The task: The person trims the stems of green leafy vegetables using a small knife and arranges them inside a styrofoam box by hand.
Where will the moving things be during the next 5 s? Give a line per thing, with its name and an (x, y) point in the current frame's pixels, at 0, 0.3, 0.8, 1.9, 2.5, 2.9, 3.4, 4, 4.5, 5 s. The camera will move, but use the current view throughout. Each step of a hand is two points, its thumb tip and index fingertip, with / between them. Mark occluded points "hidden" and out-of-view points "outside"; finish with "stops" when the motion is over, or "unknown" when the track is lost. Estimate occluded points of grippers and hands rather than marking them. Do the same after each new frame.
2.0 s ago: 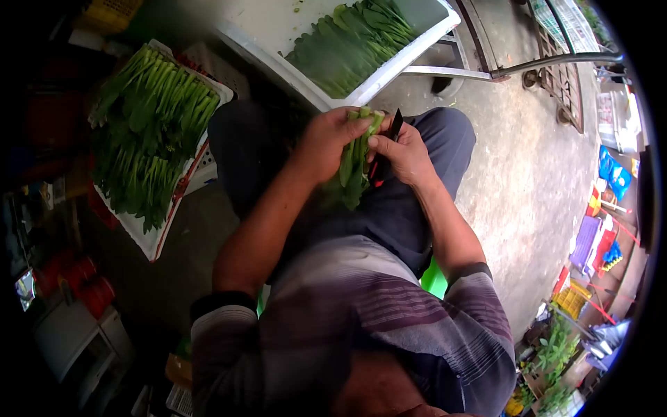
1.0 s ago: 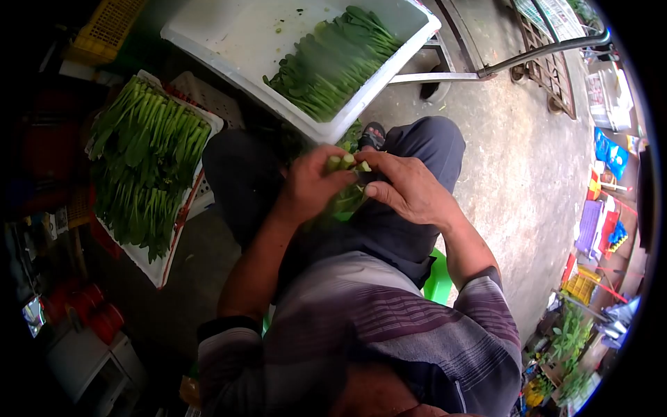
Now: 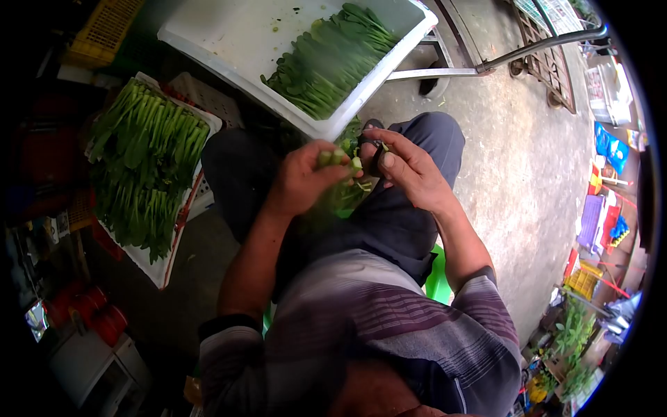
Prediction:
small black and red knife: (379, 160) (383, 161) (380, 168) (340, 127) (191, 114) (191, 110) (182, 115) (140, 90) (142, 91) (135, 85)
small bunch of leafy greens: (333, 190) (337, 197) (335, 204) (304, 195) (148, 162) (148, 155) (149, 151) hidden hidden hidden
single leafy green stalk: hidden hidden hidden hidden hidden hidden hidden hidden (104, 128) (126, 120)
left hand: (344, 170)/(346, 158) (351, 170)/(359, 161) (348, 171)/(361, 164) (328, 209)/(291, 146) (155, 157)/(142, 138) (155, 151)/(134, 138) (157, 149)/(140, 137) (160, 157)/(132, 141) (153, 165)/(129, 150) (149, 150)/(126, 140)
right hand: (380, 159)/(368, 142) (364, 172)/(351, 149) (367, 170)/(351, 156) (326, 135)/(324, 130) (158, 117)/(166, 114) (165, 113)/(173, 107) (166, 128)/(172, 113) (134, 97)/(134, 89) (132, 109)/(124, 104) (135, 90)/(128, 85)

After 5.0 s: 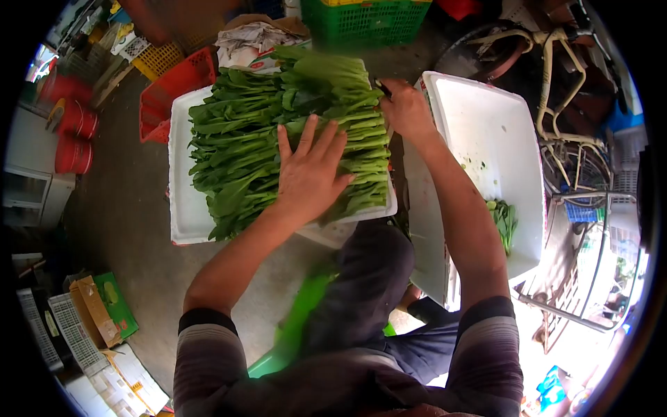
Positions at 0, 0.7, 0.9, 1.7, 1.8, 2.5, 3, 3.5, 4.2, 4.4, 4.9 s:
small black and red knife: (388, 96) (418, 90) (423, 96) (399, 126) (393, 128) (463, 287) (430, 350) (438, 352) (433, 336) stops
single leafy green stalk: (342, 104) (354, 87) (346, 41) hidden hidden hidden hidden hidden hidden hidden hidden
left hand: (349, 175)/(341, 135) (344, 176)/(338, 143) (344, 175)/(338, 141) (351, 138)/(328, 92) (350, 138)/(327, 96) (345, 178)/(333, 122) (384, 182)/(380, 131) (488, 265)/(493, 249) (494, 231)/(498, 228) (483, 233)/(493, 230) (492, 228)/(494, 222)
right hand: (383, 101)/(381, 84) (391, 70)/(391, 62) (406, 49)/(404, 59) (367, 96)/(378, 105) (362, 100)/(372, 109) (472, 255)/(459, 257) (441, 327)/(422, 331) (451, 329)/(437, 338) (436, 326)/(425, 317) stops

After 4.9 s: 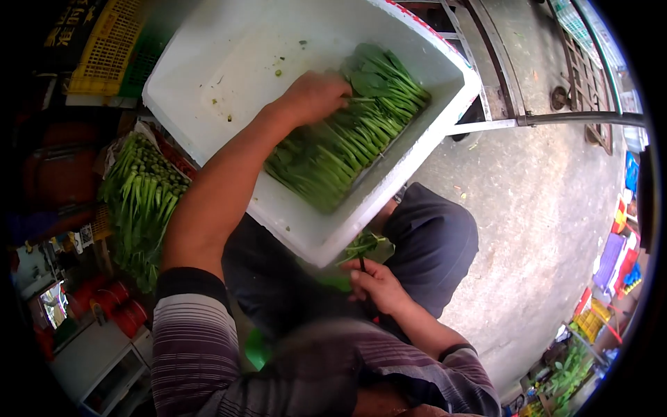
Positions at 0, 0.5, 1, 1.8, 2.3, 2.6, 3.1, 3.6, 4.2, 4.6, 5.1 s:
small black and red knife: (366, 284) (400, 286) (438, 281) (443, 265) (442, 272) (442, 277) (437, 280) (441, 280) (441, 280) (440, 283) (437, 284)
large bunch of leafy greens: hidden hidden (380, 85) (393, 87) (399, 73) (367, 85) (327, 123) (330, 128) (327, 134) (323, 136) (305, 119)
left hand: (343, 104)/(342, 94) (323, 297)/(334, 275) (361, 93)/(345, 79) (385, 65)/(369, 58) (383, 43)/(369, 38) (338, 48)/(334, 46) (311, 101)/(295, 93) (336, 134)/(344, 108) (329, 146)/(335, 111) (317, 145)/(330, 116) (303, 125)/(308, 95)
right hand: (351, 275)/(342, 268) (401, 258)/(396, 243) (466, 274)/(442, 250) (459, 275)/(439, 245) (461, 275)/(439, 249) (459, 277)/(437, 248) stops

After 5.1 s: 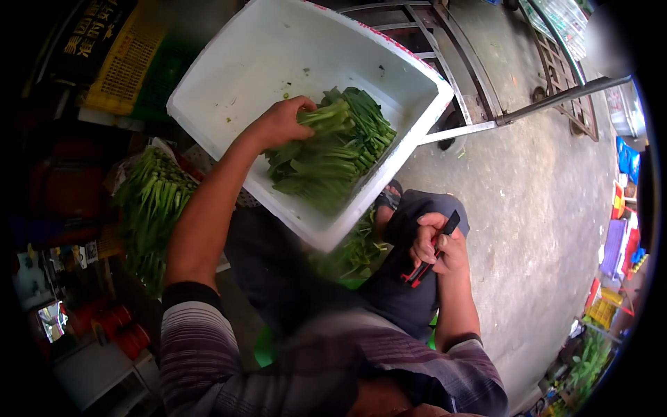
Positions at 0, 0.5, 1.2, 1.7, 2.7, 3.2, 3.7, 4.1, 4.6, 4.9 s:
small black and red knife: (432, 248) (426, 253) (369, 251) (349, 284) (334, 255) (321, 245) (376, 257) (358, 263) (338, 244) (344, 237)
large bunch of leafy greens: (311, 127) (288, 136) (306, 265) (313, 278) (307, 278) (306, 273) (298, 269) (288, 262) (295, 264) (301, 264)
left hand: (309, 132)/(312, 109) (278, 129)/(285, 99) (272, 269)/(303, 238) (309, 267)/(313, 228) (309, 268)/(317, 236) (309, 264)/(313, 231) (286, 266)/(302, 236) (269, 258)/(290, 231) (279, 256)/(298, 227) (279, 258)/(298, 227)
right hand: (446, 239)/(423, 218) (434, 234)/(415, 215) (342, 265)/(338, 244) (325, 280)/(328, 267) (324, 262)/(325, 247) (315, 255)/(321, 242) (347, 258)/(347, 246) (335, 259)/(338, 254) (310, 252)/(321, 237) (316, 241)/(321, 235)

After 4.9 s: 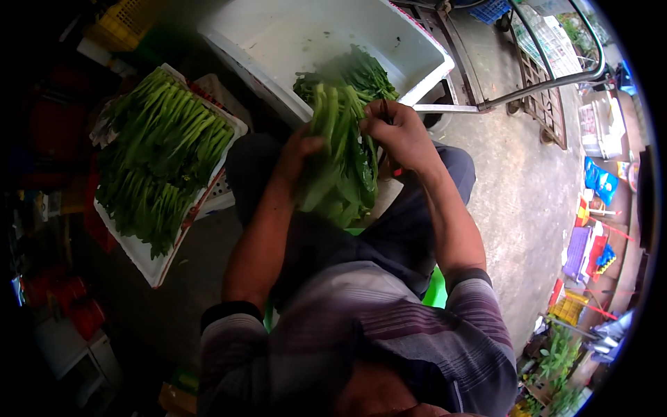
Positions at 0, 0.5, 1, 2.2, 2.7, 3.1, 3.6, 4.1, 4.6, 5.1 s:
small black and red knife: (390, 123) (392, 120) (380, 140) (438, 155) (413, 157) (379, 123) (375, 131) (371, 139) (368, 146) (400, 152)
large bunch of leafy greens: (339, 154) (339, 156) (341, 172) (303, 132) (307, 159) (325, 168) (327, 167) (330, 167) (334, 167) (327, 166)
left hand: (321, 142)/(337, 124) (326, 143)/(344, 127) (333, 160)/(340, 143) (281, 128)/(275, 105) (293, 153)/(324, 141) (310, 163)/(338, 138) (307, 158)/(326, 133) (311, 156)/(336, 131) (327, 158)/(334, 129) (322, 154)/(335, 133)
right hand: (364, 124)/(367, 123) (372, 128)/(359, 124) (361, 147)/(350, 140) (428, 147)/(416, 138) (390, 147)/(383, 139) (349, 127)/(346, 125) (354, 128)/(351, 129) (358, 134)/(354, 134) (362, 151)/(362, 138) (392, 148)/(391, 136)

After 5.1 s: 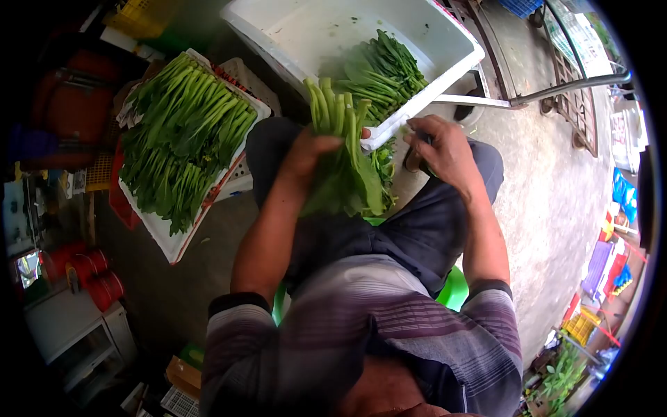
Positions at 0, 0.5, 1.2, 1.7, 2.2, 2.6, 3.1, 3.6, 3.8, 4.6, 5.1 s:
small black and red knife: (422, 141) (414, 135) (402, 127) hidden hidden hidden hidden hidden hidden hidden hidden
large bunch of leafy greens: (344, 151) (354, 154) (356, 152) (357, 154) (365, 157) (369, 163) (413, 170) (377, 157) (380, 158) (379, 165) (381, 166)
left hand: (338, 139)/(355, 118) (346, 148)/(355, 119) (343, 142)/(351, 114) (351, 150)/(358, 117) (357, 150)/(361, 120) (358, 148)/(362, 124) (312, 123)/(344, 115) (365, 142)/(370, 127) (370, 144)/(369, 123) (384, 163)/(390, 143) (390, 160)/(391, 130)
right hand: (414, 137)/(414, 124) (379, 127)/(378, 130) (380, 123)/(374, 124) (375, 128)/(377, 124) (386, 122)/(384, 123) (377, 126)/(371, 124) (428, 131)/(426, 130) (395, 119)/(391, 117) (394, 123)/(389, 121) (394, 118)/(401, 117) (394, 133)/(402, 117)

